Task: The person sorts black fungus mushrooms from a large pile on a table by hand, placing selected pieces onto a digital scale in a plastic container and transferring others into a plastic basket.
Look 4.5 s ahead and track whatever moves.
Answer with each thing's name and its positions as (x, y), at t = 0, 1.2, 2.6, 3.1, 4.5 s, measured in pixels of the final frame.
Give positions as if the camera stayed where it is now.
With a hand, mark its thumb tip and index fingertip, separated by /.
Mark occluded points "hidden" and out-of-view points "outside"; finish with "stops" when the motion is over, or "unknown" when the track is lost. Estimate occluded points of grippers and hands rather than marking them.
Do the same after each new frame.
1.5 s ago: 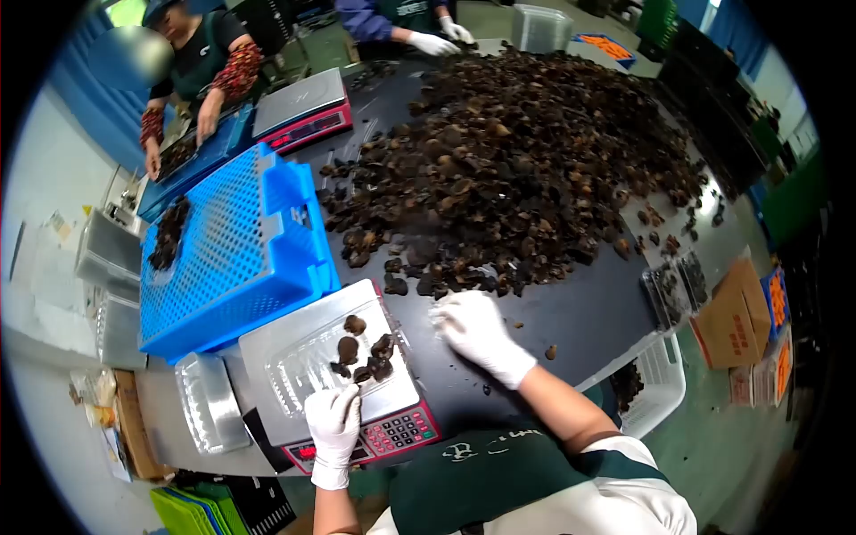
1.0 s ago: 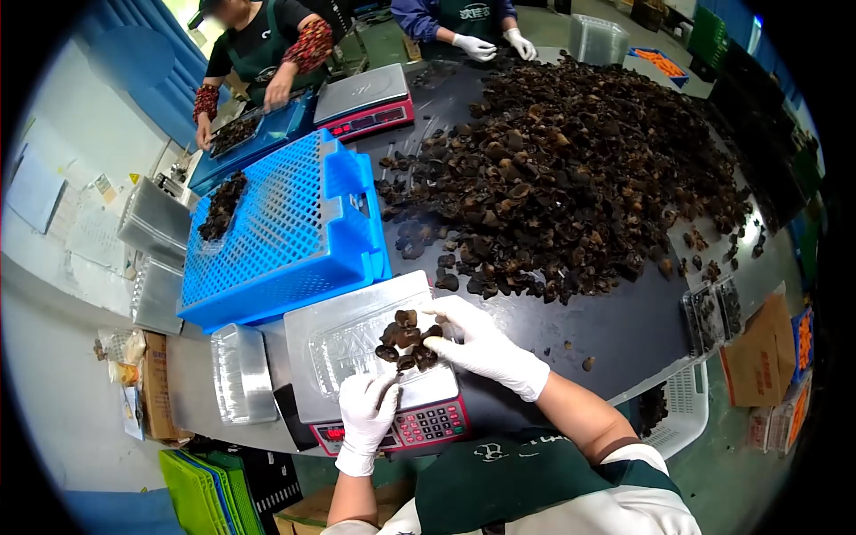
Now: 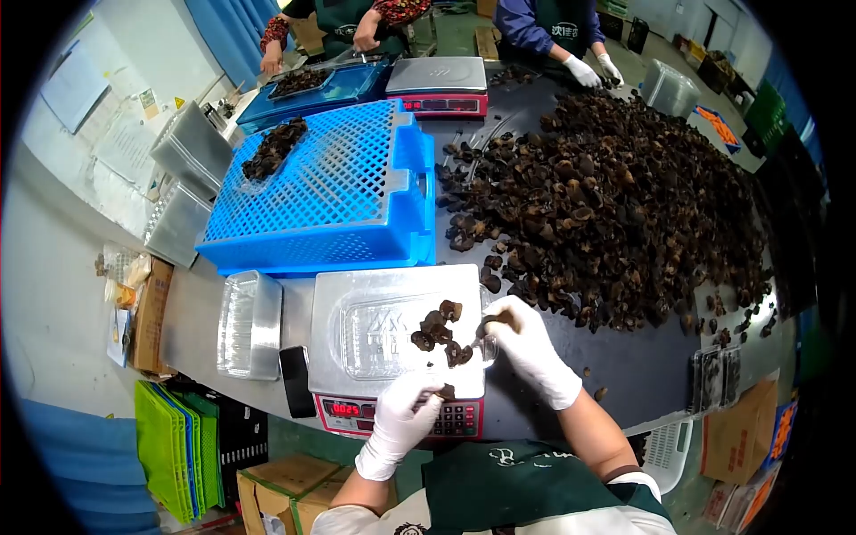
small black fungus piece: (445, 392) (398, 362) hidden hidden hidden
left hand: (437, 394)/(436, 384) (390, 369)/(387, 359) (597, 476)/(630, 454) (524, 425)/(517, 366) (543, 369)/(529, 332)
right hand: (492, 329)/(484, 316) (509, 354)/(507, 349) (676, 440)/(673, 444) (532, 380)/(535, 377) (658, 391)/(656, 396)

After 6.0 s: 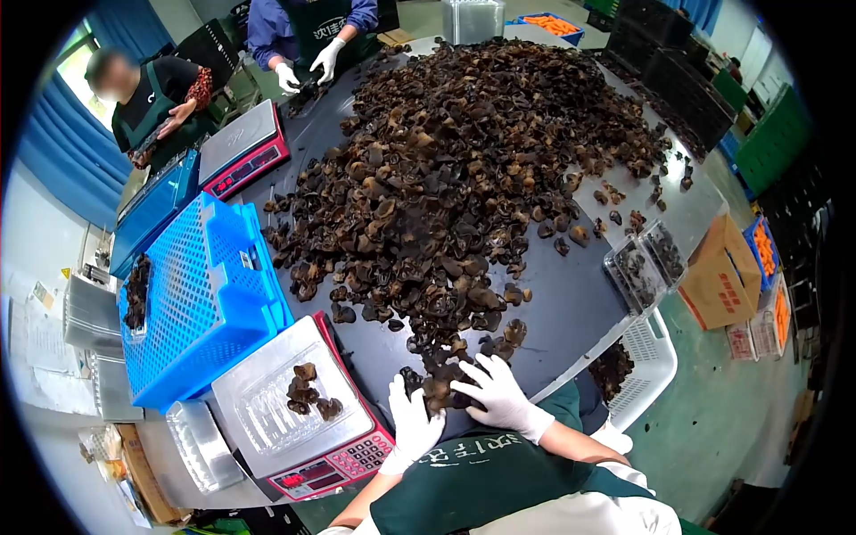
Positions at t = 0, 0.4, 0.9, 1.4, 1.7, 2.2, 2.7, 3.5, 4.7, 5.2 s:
handful of black fungus: hidden hidden hidden hidden hidden hidden hidden (461, 398) (458, 407) (424, 406)
left hand: (440, 411)/(424, 387) (447, 418)/(419, 382) (439, 432)/(410, 400) (442, 429)/(415, 393) (453, 415)/(428, 372) (452, 429)/(422, 384) unknown
right hand: (472, 407)/(455, 385) (515, 365)/(529, 330) (440, 398)/(440, 389) (592, 340)/(591, 349) (534, 355)/(538, 336) (522, 367)/(516, 358) (491, 378)/(494, 369) (492, 395)/(500, 384) (476, 419)/(459, 370) (434, 416)/(410, 392)

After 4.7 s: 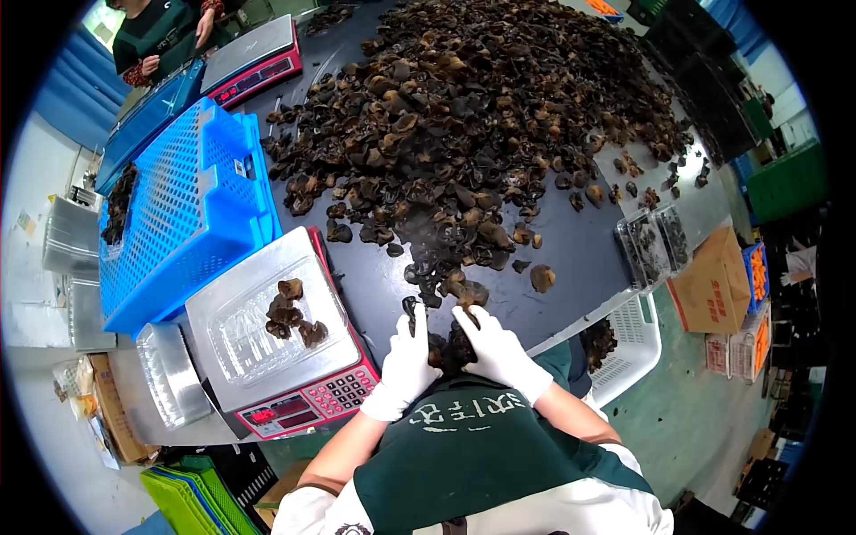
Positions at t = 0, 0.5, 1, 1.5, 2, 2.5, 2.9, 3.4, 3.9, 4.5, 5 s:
handful of black fungus: (451, 349) (420, 342) (254, 342) (258, 335) (258, 335) hidden hidden hidden hidden hidden hidden
brown fungus piece: hidden hidden hidden hidden hidden hidden (482, 354) (480, 326) (480, 326) hidden hidden
left hand: (436, 375)/(416, 307) (407, 362)/(397, 320) (245, 365)/(219, 330) (355, 398)/(355, 365) (452, 358)/(447, 310) (277, 319)/(263, 293) (474, 379)/(469, 327) (385, 342)/(383, 325) (365, 362)/(359, 342) (412, 340)/(411, 297) (496, 371)/(501, 320)
right hand: (470, 365)/(459, 308) (432, 354)/(410, 322) (267, 348)/(227, 321) (453, 332)/(438, 315) (465, 320)/(467, 281) (469, 319)/(467, 283) (481, 323)/(462, 337) (562, 325)/(564, 321) (519, 301)/(519, 291) (471, 291)/(474, 259) (480, 321)/(474, 299)

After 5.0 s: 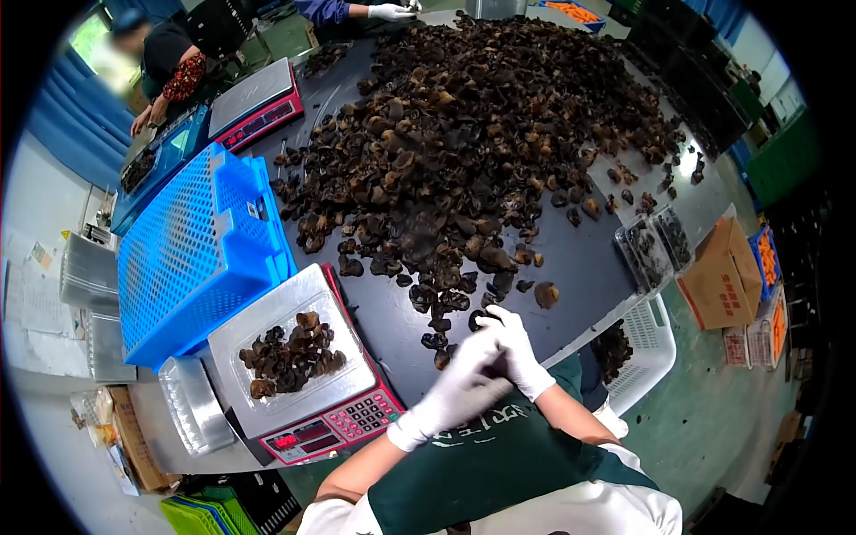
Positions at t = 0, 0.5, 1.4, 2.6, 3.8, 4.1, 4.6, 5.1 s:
handful of black fungus: hidden hidden (514, 319) (272, 360) hidden hidden hidden hidden
small bunch of black fungus: hidden (446, 304) (441, 322) (255, 369) hidden hidden hidden hidden
small cluster of black fungus: hidden hidden hidden hidden hidden hidden (384, 386) (432, 366)
left hand: (502, 385)/(504, 337) (454, 322)/(458, 296) (450, 325)/(446, 316) (278, 385)/(253, 362) (248, 396)/(239, 390) (303, 399)/(287, 397) (345, 391)/(337, 377) (430, 390)/(426, 364)
right hand: (488, 341)/(481, 320) (480, 328)/(486, 319) (517, 298)/(506, 294) (275, 361)/(263, 347) (291, 385)/(261, 347) (323, 372)/(301, 343) (594, 307)/(591, 302) (512, 299)/(524, 268)

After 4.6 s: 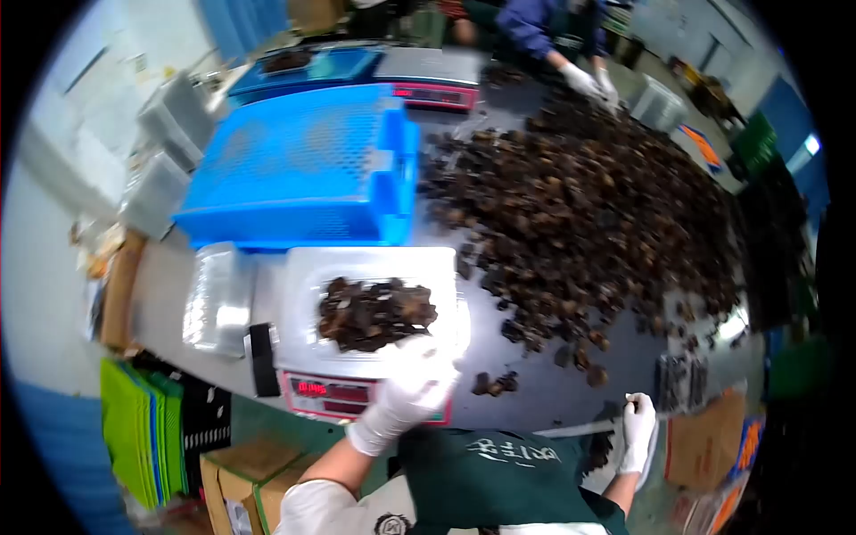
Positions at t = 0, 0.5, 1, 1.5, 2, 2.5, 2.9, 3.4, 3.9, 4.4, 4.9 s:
small cluster of black fungus: (495, 384) (528, 385) (521, 382) (507, 388) (492, 384) hidden hidden hidden hidden hidden hidden
large brown fungus piece: hidden (584, 352) (551, 365) (530, 363) (542, 358) (526, 363) (520, 364) (504, 375) (473, 313) (438, 285) (438, 285)
left hand: (450, 373)/(456, 358) (501, 406)/(514, 382) (507, 407)/(515, 377) (494, 365)/(515, 365) (482, 370)/(496, 362) (434, 354)/(439, 313) (296, 316)/(292, 283) (394, 326)/(398, 298) (416, 343)/(426, 331) (309, 321)/(310, 304) (299, 336)/(283, 314)
right hand: (628, 401)/(628, 396) (575, 364)/(596, 345) (563, 359)/(554, 347) (538, 368)/(532, 353) (558, 362)/(545, 346) (537, 365)/(527, 350) (528, 367)/(522, 356) (496, 385)/(502, 359) (472, 323)/(471, 302) (492, 291)/(487, 274) (471, 305)/(470, 287)

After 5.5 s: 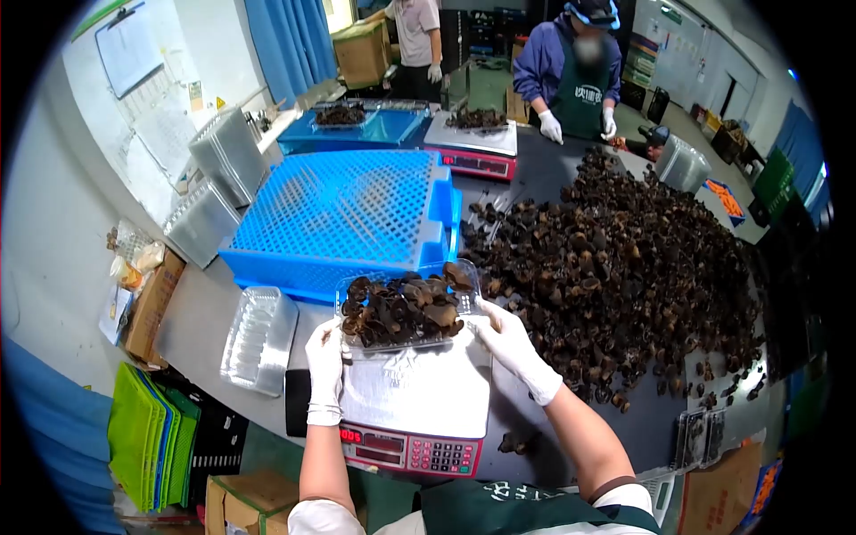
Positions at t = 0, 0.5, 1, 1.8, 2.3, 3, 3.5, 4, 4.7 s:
clear plastic tray: (404, 310) (357, 227) (333, 165) (333, 165) (333, 165) hidden hidden hidden hidden
white plastic basket: (661, 495) (661, 495) (661, 495) (661, 495) (661, 495) (661, 495) (661, 495) (631, 523) (609, 512)
left hand: (336, 328)/(341, 320) (307, 255)/(308, 250) (276, 313)/(263, 300) (262, 327)/(266, 332) unknown
right hand: (476, 322)/(476, 297) (462, 314)/(457, 301) (552, 364)/(545, 354) (565, 442)/(569, 428) unknown

